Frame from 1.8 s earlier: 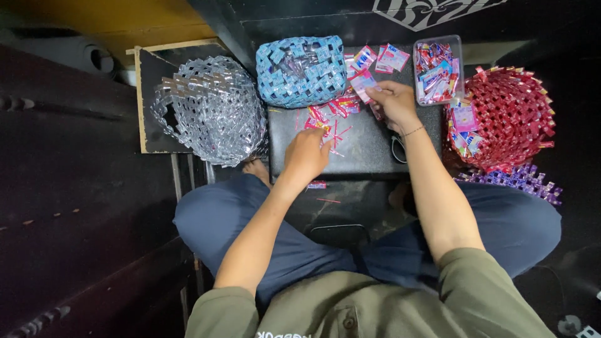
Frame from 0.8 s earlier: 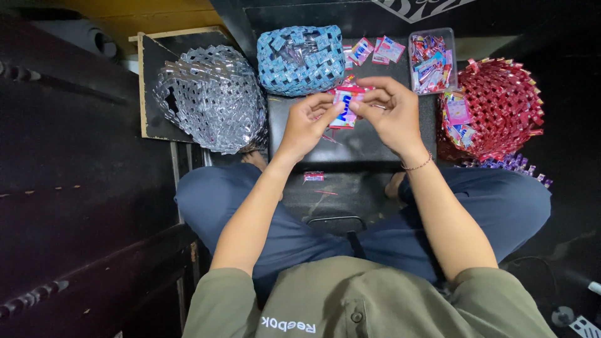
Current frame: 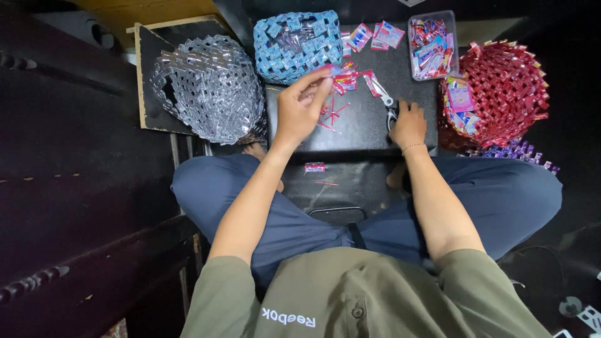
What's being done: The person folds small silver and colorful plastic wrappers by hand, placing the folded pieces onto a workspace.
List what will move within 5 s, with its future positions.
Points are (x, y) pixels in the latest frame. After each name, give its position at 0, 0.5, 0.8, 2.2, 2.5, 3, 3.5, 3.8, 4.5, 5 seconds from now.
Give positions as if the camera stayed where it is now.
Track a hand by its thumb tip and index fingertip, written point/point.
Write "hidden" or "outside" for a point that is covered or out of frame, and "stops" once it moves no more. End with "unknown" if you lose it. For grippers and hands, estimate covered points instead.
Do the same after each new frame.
pink and blue plastic wrapper with silver lining: (331, 72) (324, 72) (319, 70) (311, 73) (312, 74) stops
black-handled scissors: (388, 102) (384, 109) (385, 91) (337, 125) stops
left hand: (331, 81)/(330, 71) (325, 83)/(311, 55) (318, 78)/(315, 67) (307, 74)/(312, 74) (308, 73)/(312, 77) (310, 76)/(312, 76) (309, 77)/(311, 75) (310, 77)/(312, 75) (312, 79)/(315, 79) (313, 79)/(315, 74)
right hand: (395, 127)/(401, 101) (385, 130)/(397, 112) (375, 106)/(391, 99) (328, 146)/(324, 129) (327, 146)/(324, 128) (326, 144)/(324, 125) stops

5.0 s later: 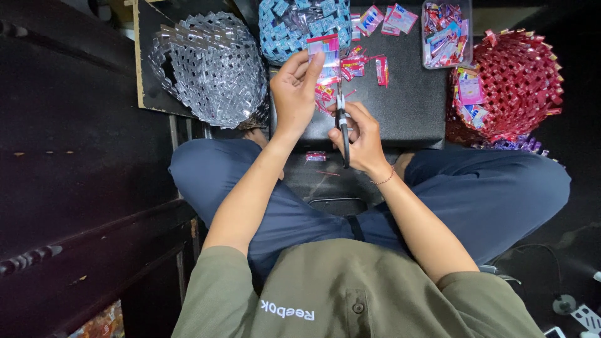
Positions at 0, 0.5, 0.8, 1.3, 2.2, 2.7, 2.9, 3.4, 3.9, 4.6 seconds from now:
black-handled scissors: (342, 111) (341, 111) (341, 111) (342, 110) (342, 109) (346, 106) (346, 105) (346, 102) (385, 83) (386, 94)
right hand: (329, 130)/(329, 109) (329, 131)/(328, 107) (329, 130)/(329, 106) (328, 129)/(331, 105) (328, 129)/(331, 105) (332, 125)/(335, 102) (333, 125)/(335, 102) (334, 120)/(335, 102) (372, 85)/(369, 91) (381, 111)/(393, 99)

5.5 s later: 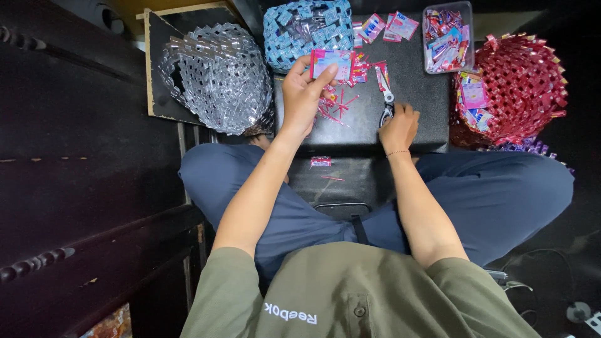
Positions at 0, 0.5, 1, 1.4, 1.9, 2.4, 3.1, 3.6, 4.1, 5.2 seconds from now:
pink and blue plastic wrapper with silver lining: (332, 66) (352, 78) (363, 79) (363, 81) (369, 78) (374, 79) stops
black-handled scissors: (388, 100) (393, 111) stops
left hand: (334, 69)/(324, 62) (355, 83)/(354, 76) (354, 82)/(352, 71) (353, 83)/(355, 73) (361, 94)/(363, 79) (370, 107)/(369, 76) stops
right hand: (391, 120)/(395, 103) (367, 80)/(368, 68) (369, 90)/(377, 70) (366, 97)/(379, 61) (369, 97)/(375, 71) (386, 83)/(388, 58) (388, 84)/(386, 61) (387, 86)/(385, 64) (384, 89)/(384, 64) (382, 91)/(382, 64)

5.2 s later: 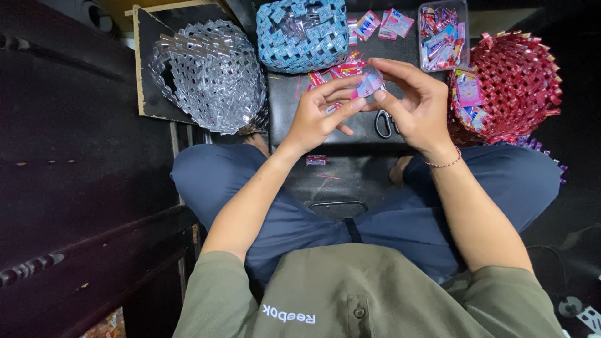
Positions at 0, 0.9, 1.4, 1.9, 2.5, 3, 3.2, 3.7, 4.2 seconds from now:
pink and blue plastic wrapper with silver lining: (368, 84) (368, 84) (361, 87) (363, 87) (357, 91) (353, 96) (355, 98) (365, 85) (379, 84)
left hand: (362, 105)/(364, 78) (362, 105)/(365, 79) (367, 105)/(354, 69) (367, 105)/(358, 72) (349, 98)/(356, 81) (348, 92)/(356, 83) (351, 96)/(359, 86) (361, 95)/(360, 73) (365, 86)/(376, 75)
right hand: (375, 91)/(375, 64) (377, 92)/(375, 65) (380, 89)/(376, 72) (381, 88)/(379, 71) (368, 98)/(361, 81) (367, 96)/(360, 86) (373, 97)/(362, 88) (372, 95)/(370, 82) (378, 89)/(376, 85)

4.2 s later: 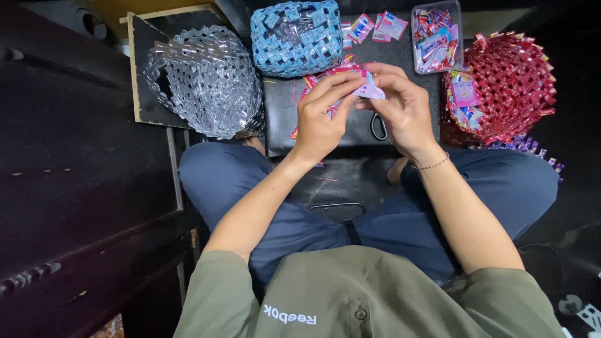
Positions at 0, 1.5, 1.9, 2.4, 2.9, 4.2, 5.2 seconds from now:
pink and blue plastic wrapper with silver lining: (369, 88) (371, 96) (361, 97) (368, 101) (370, 101) (353, 94) (375, 89)
left hand: (355, 91)/(365, 80) (354, 96)/(361, 97) (355, 95)/(359, 95) (366, 104)/(362, 99) (370, 107)/(363, 101) (350, 93)/(343, 98) (373, 106)/(371, 101)
right hand: (369, 93)/(367, 88) (387, 93)/(372, 102) (377, 108)/(360, 108) (366, 112)/(371, 94) (373, 102)/(380, 87) (361, 100)/(362, 87) (391, 88)/(390, 85)

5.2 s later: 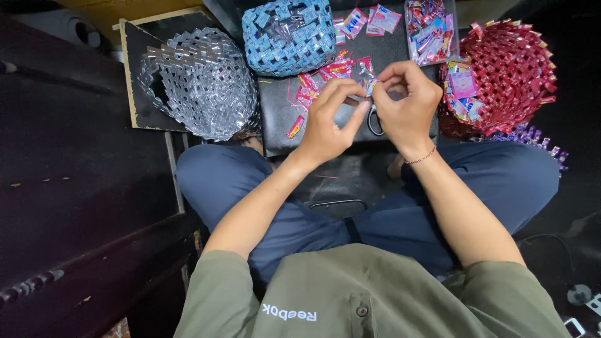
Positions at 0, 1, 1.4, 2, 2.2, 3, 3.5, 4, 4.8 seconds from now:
pink and blue plastic wrapper with silver lining: (368, 84) (349, 90) (367, 82) (366, 94) (365, 93) (368, 90) (362, 95) (370, 105) (363, 91)
left hand: (365, 103)/(364, 97) (343, 91)/(343, 101) (364, 104)/(359, 97) (355, 91)/(353, 84) (357, 88)/(354, 85) (366, 100)/(356, 96) (352, 103)/(346, 104) (364, 109)/(357, 110) (347, 93)/(345, 97)
right hand: (384, 83)/(383, 80) (362, 87)/(367, 80) (380, 86)/(385, 85) (380, 89)/(381, 92) (375, 89)/(381, 89) (363, 86)/(372, 87) (362, 93)/(362, 79) (373, 100)/(376, 96) (378, 90)/(378, 118)

